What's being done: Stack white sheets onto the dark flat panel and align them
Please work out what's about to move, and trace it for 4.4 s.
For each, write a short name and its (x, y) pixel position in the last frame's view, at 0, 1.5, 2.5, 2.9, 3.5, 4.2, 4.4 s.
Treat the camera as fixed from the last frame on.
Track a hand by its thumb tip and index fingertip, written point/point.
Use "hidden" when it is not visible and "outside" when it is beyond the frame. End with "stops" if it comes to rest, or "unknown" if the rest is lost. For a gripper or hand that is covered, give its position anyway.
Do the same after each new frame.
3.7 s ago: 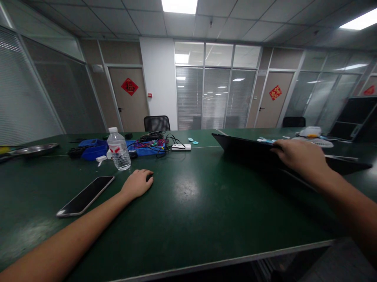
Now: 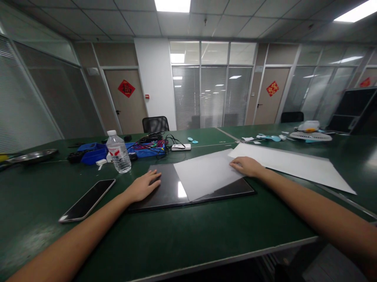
translucent white sheet: (209, 173) (191, 180) (170, 183) (170, 183) (170, 183) hidden hidden
translucent white sheet: (289, 164) (289, 164) (276, 164) (226, 171) (218, 173) (198, 178) (192, 179)
left hand: (161, 181)/(161, 173) (155, 178)/(156, 173) (152, 181)/(156, 174) (153, 181)/(157, 174) (155, 180)/(157, 174) stops
right hand: (230, 165)/(231, 166) (234, 165)/(232, 166) (242, 159)/(241, 157) (219, 186)/(213, 182) (238, 161)/(241, 162) (222, 175)/(219, 174) (222, 177)/(217, 173)

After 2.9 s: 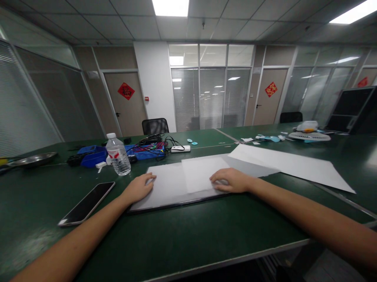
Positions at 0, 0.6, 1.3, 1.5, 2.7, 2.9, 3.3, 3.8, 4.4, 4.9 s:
translucent white sheet: (224, 172) (217, 174) (196, 180) (191, 181) (189, 182) (189, 182) (189, 182) (189, 182) hidden hidden
translucent white sheet: (292, 164) (292, 164) (292, 164) (292, 164) (292, 164) (285, 165) (258, 165) (227, 174) (208, 176) (198, 178)
right hand: (218, 188)/(212, 184) (237, 162)/(240, 164) (221, 177)/(218, 175) (221, 178)/(216, 174) (248, 160)/(250, 160) (248, 158)/(250, 161) (233, 165)/(231, 165) (221, 176)/(217, 171) (223, 173)/(221, 173) (227, 166)/(228, 169)

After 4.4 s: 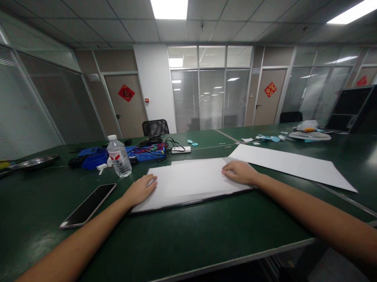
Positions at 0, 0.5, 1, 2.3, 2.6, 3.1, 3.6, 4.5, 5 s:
opaque white sheet: (289, 164) (289, 164) (289, 164) (257, 163) (231, 169) (213, 174) (196, 178) (190, 181) (190, 180)
translucent white sheet: (209, 176) (199, 179) (191, 181) (168, 186) (168, 186) (168, 186) hidden hidden hidden
right hand: (224, 173)/(222, 174) (228, 166)/(229, 169) (223, 174)/(219, 172) (227, 163)/(229, 164) (217, 180)/(214, 178) (231, 166)/(233, 167) (224, 173)/(219, 170) (226, 168)/(225, 167) (231, 163)/(226, 164)

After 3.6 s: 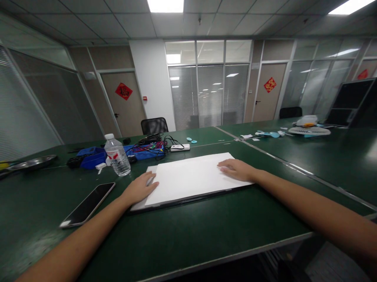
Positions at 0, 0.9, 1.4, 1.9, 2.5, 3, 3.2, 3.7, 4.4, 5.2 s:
dark flat panel: (191, 200) (191, 200) (193, 197) (193, 190) (199, 167) (198, 163) (198, 166) (242, 152) (284, 151) (197, 180)
opaque white sheet: (194, 175) (188, 179) (188, 177) (188, 172) (193, 163) (194, 162) (194, 161) hidden hidden (298, 160)
left hand: (157, 182)/(156, 175) (150, 182)/(153, 175) (150, 183)/(154, 175) (149, 182)/(153, 174) (154, 179)/(156, 171) (153, 173)/(154, 175) (154, 174)/(155, 175) (159, 181)/(157, 168) (160, 181)/(159, 171) (148, 166)/(152, 170)
right hand: (222, 170)/(218, 167) (225, 165)/(223, 163) (230, 160)/(225, 161) unknown

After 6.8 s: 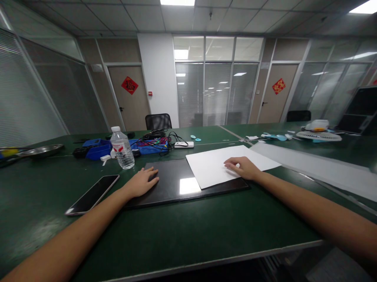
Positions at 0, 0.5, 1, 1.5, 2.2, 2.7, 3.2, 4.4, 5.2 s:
opaque white sheet: (225, 164) (212, 169) (194, 175) (189, 176) (188, 177) (192, 177) (192, 177) (192, 177) hidden
translucent white sheet: (318, 167) (318, 167) (318, 167) (318, 167) (318, 167) (318, 167) (306, 166) (217, 170) (204, 174)
right hand: (228, 165)/(225, 166) (234, 164)/(231, 165) (235, 160)/(232, 162) (234, 171)/(227, 165) (233, 175)/(226, 168) (261, 158)/(264, 153) (261, 156)/(262, 156) (237, 165)/(235, 165) (234, 169)/(231, 169)

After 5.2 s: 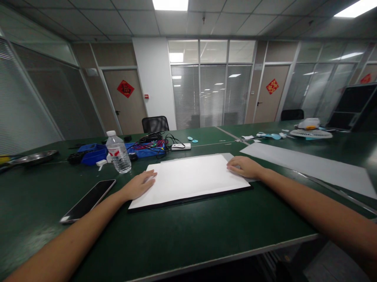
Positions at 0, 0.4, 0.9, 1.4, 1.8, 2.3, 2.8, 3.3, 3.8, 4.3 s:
translucent white sheet: (306, 164) (306, 164) (306, 164) (295, 165) (268, 161) (228, 167) (222, 169) (213, 172) (199, 176) (193, 179)
translucent white sheet: (199, 175) (192, 178) (189, 179) (189, 179) (189, 179) (189, 179) (189, 179) (189, 179) hidden hidden
right hand: (229, 169)/(227, 170) (230, 166)/(227, 167) (246, 158)/(251, 155) (250, 155)/(251, 158) (237, 156)/(236, 157) (224, 170)/(220, 171) (226, 170)/(224, 170) (233, 163)/(232, 165) (227, 165)/(225, 167) (228, 169)/(225, 170)

